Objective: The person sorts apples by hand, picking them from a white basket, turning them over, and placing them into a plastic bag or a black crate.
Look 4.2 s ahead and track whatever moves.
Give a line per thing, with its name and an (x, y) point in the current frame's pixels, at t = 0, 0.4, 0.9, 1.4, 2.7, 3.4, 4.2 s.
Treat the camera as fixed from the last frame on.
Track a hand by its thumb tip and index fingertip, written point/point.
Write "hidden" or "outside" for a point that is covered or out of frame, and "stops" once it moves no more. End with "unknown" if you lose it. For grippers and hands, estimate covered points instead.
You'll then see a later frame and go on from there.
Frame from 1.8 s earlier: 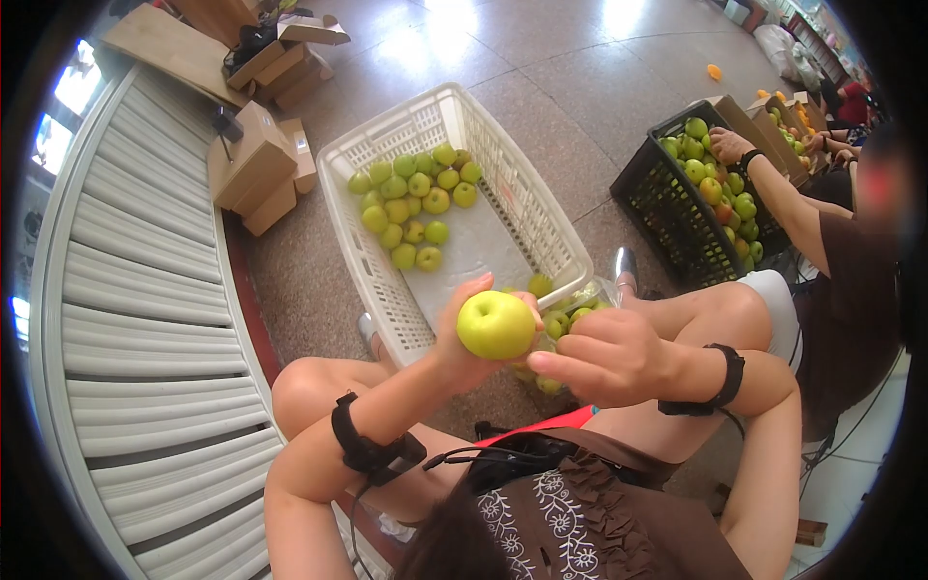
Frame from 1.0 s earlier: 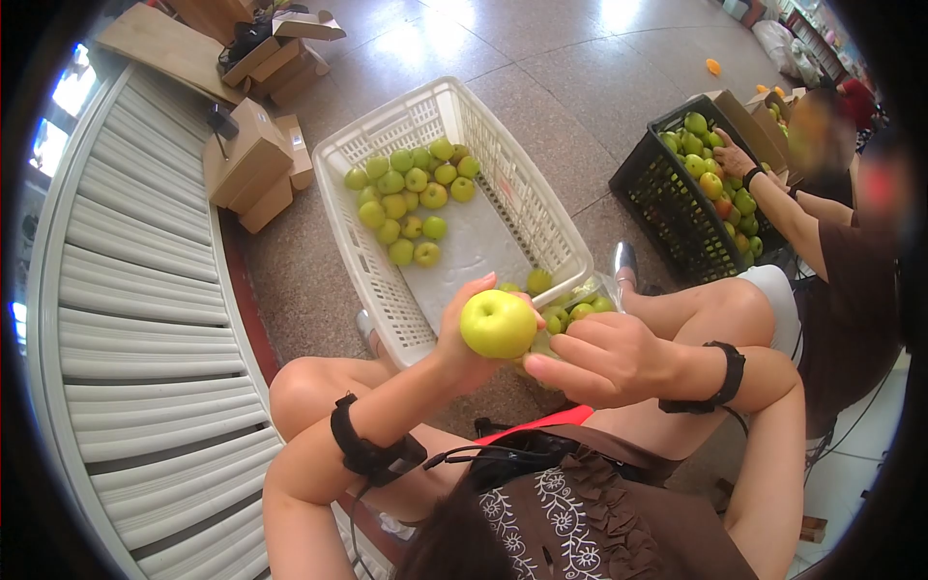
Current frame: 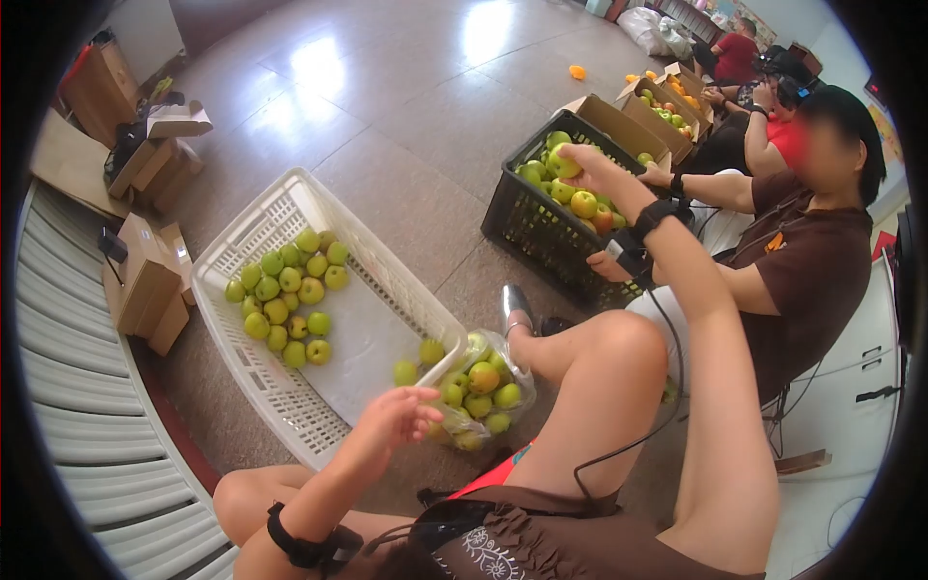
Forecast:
yellow-green apple: (566, 159) (549, 179) hidden hidden (557, 188) stops
yellow-green apple: hidden hidden hidden hidden (274, 269) (340, 424) (373, 385)
left hand: (414, 398)/(433, 395) (409, 372)/(427, 372) (398, 379)/(415, 375) (332, 391)/(334, 376) (279, 291)/(265, 246) (272, 401)/(362, 372) (342, 373)/(366, 349)
right hand: (553, 154)/(557, 156) (542, 185)/(555, 168) (509, 149)/(508, 147) (441, 483)/(453, 461) (490, 414)/(460, 380) (471, 414)/(471, 382) (438, 407)/(417, 370)

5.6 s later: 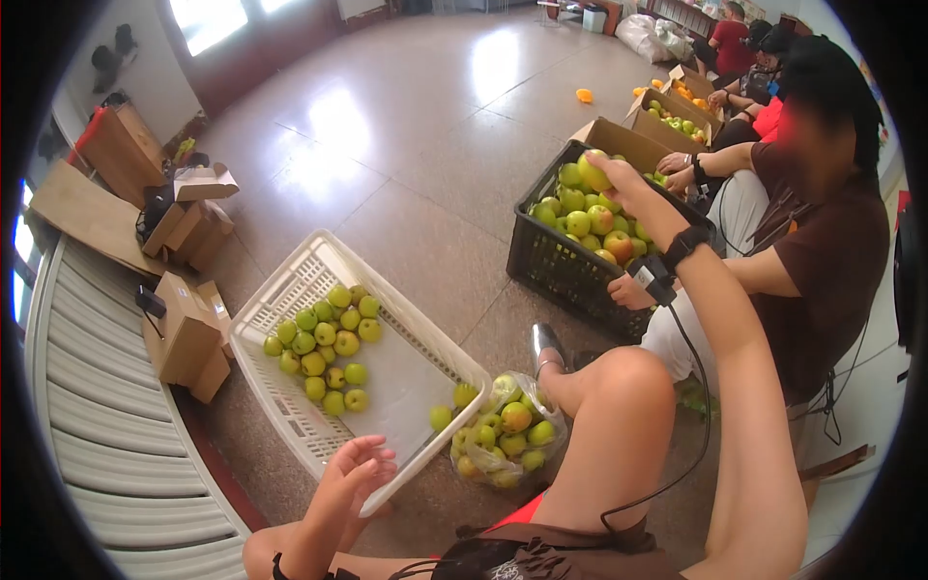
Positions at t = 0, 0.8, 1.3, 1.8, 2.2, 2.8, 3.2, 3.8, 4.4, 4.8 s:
yellow-green apple: (594, 170) (562, 202) stops
green apple with small spots: (286, 331) (286, 331) (286, 331) (286, 331) (288, 326) (283, 325) (315, 266) (424, 463) (449, 468) (434, 454)
left hand: (374, 462)/(377, 440) (369, 424)/(374, 414) (348, 416)/(345, 400) (305, 351)/(288, 339) (299, 333)/(279, 323) (290, 325)/(274, 319) (307, 269)/(311, 260) (385, 482)/(375, 472) (420, 467)/(418, 466) (414, 455)/(419, 456)
right hand: (586, 158)/(587, 167) (549, 205)/(542, 194) (482, 414)/(479, 424) (448, 407)/(450, 403) (470, 256)/(528, 217) (460, 333)/(449, 275) (442, 354)/(436, 317) (423, 431)/(396, 449) (428, 453)/(449, 478) (421, 456)/(434, 441)

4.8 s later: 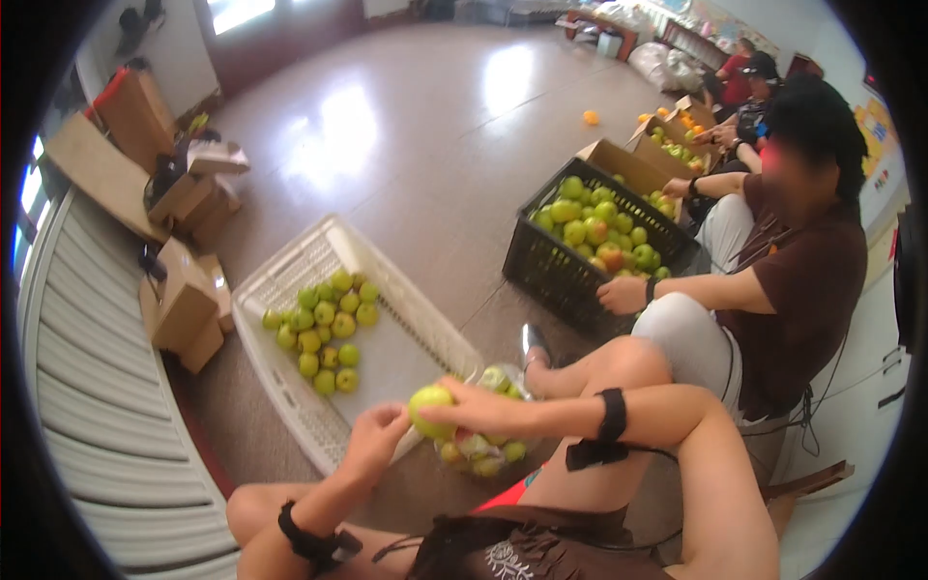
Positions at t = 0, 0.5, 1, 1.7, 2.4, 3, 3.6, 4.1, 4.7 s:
green apple with small spots: (434, 410) (441, 408) (440, 387) (440, 370) (359, 384) (404, 405) (595, 225) (593, 241) (585, 241)
left hand: (412, 415)/(415, 418) (431, 414)/(439, 421) (485, 425)/(485, 427) (465, 399)/(459, 398) (355, 377)/(372, 340) (371, 376)/(419, 375) (424, 397)/(439, 393) (414, 382)/(423, 381) (397, 398)/(397, 411)
right hand: (422, 410)/(431, 404) (445, 423)/(447, 387) (449, 404)/(440, 367) (469, 328)/(434, 358) (421, 341)/(393, 390) (417, 415)/(391, 364) (587, 226)/(599, 217) (595, 245)/(600, 229) (462, 377)/(473, 365)

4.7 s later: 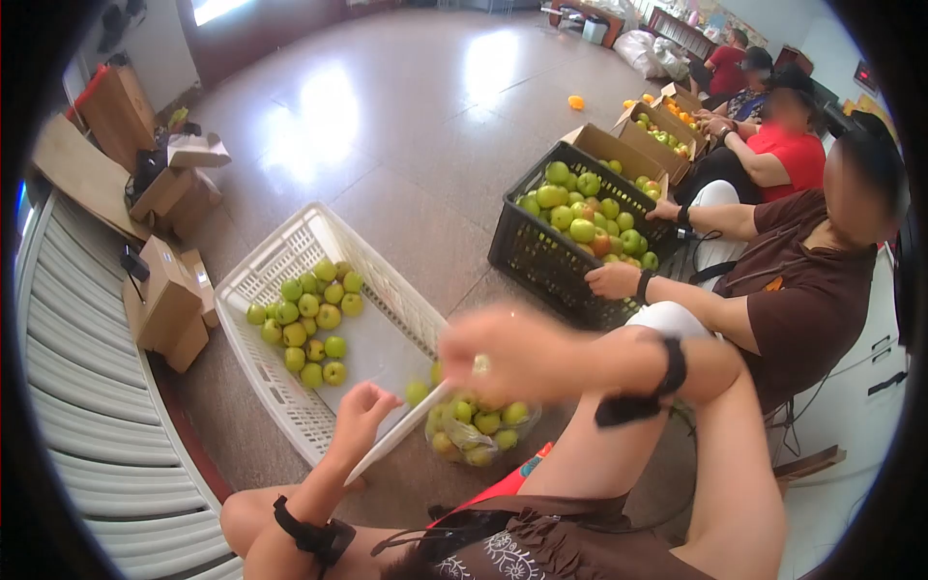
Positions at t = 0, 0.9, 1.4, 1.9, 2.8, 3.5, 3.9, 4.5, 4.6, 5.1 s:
large bright green apple: (290, 289) (290, 289) (290, 289) (325, 269) (379, 394) (421, 401) (400, 410) (379, 380) (380, 361) (344, 378)
left hand: (389, 393)/(389, 407) (336, 347)/(323, 322) (303, 291)/(296, 274) (331, 272)/(325, 253) (352, 372)/(411, 385) (419, 395)/(450, 402) (386, 391)/(406, 384) (339, 364)/(384, 352) (345, 364)/(384, 346) (298, 375)/(347, 349)
right hand: (459, 372)/(468, 359) (490, 448)/(465, 423) (484, 405)/(467, 384) (492, 423)/(466, 394) (460, 396)/(479, 378) (426, 431)/(427, 385) (404, 443)/(400, 384) (383, 414)/(372, 354) (381, 394)/(373, 333) (363, 417)/(333, 348)

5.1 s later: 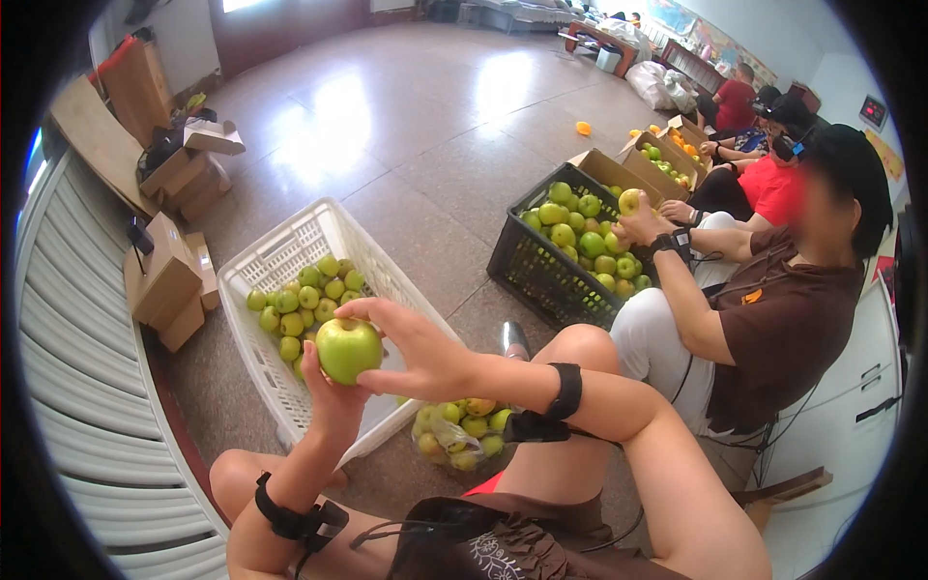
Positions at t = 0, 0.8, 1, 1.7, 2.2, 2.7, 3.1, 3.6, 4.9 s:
large bright green apple: (348, 349) (359, 359) (380, 379) (396, 377) (395, 378) (394, 374) (391, 370) (390, 374) (414, 380)
left hand: (306, 340)/(354, 323) (334, 368)/(360, 339) (336, 376)/(392, 356) (399, 388)/(385, 355) (406, 397)/(382, 352) (397, 389)/(378, 345) (409, 396)/(369, 338) (405, 406)/(369, 346) (396, 395)/(389, 370)
right hand: (366, 382)/(345, 313) (385, 390)/(362, 310) (399, 417)/(368, 325) (398, 411)/(371, 345) (410, 377)/(377, 340) (446, 301)/(441, 330) (398, 397)/(380, 321) (402, 408)/(380, 336) (427, 393)/(398, 349)

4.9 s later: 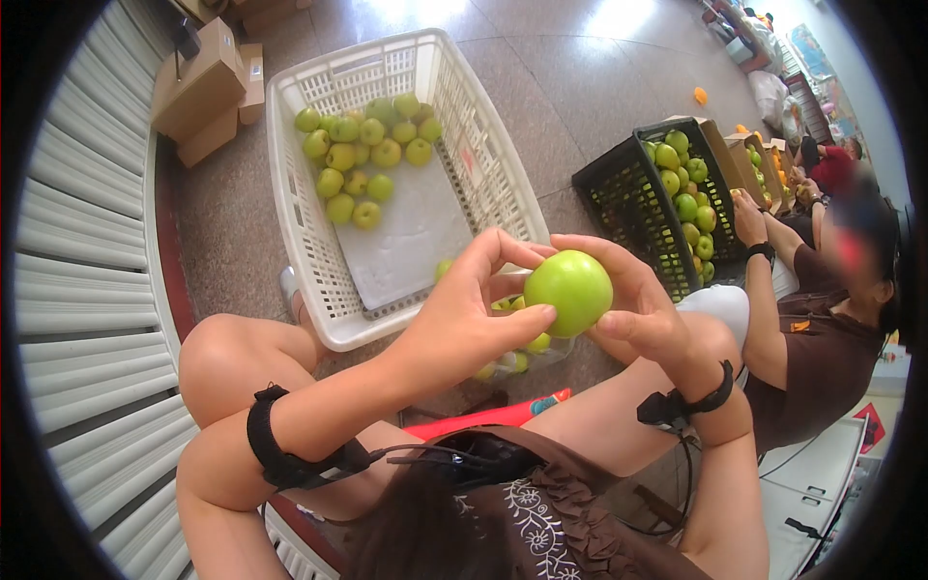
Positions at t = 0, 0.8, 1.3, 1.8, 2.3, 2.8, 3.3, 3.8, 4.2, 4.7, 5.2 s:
large bright green apple: (567, 293) (555, 288) (552, 287) (557, 286) (575, 275) (562, 287) (548, 306) (579, 275) (572, 279) stops
left hand: (554, 312)/(541, 267) (551, 300)/(532, 253) (552, 303)/(536, 250) (544, 290)/(542, 242) (550, 299)/(559, 236) (544, 298)/(547, 249) (546, 308)/(534, 270) (559, 307)/(565, 229) (554, 302)/(556, 238) stops
right hand: (604, 325)/(557, 239) (561, 332)/(562, 238) (552, 329)/(562, 242) (558, 334)/(562, 234) (601, 319)/(569, 218) (565, 333)/(564, 236) (552, 339)/(547, 264) (581, 322)/(590, 216) (574, 326)/(582, 222) stops

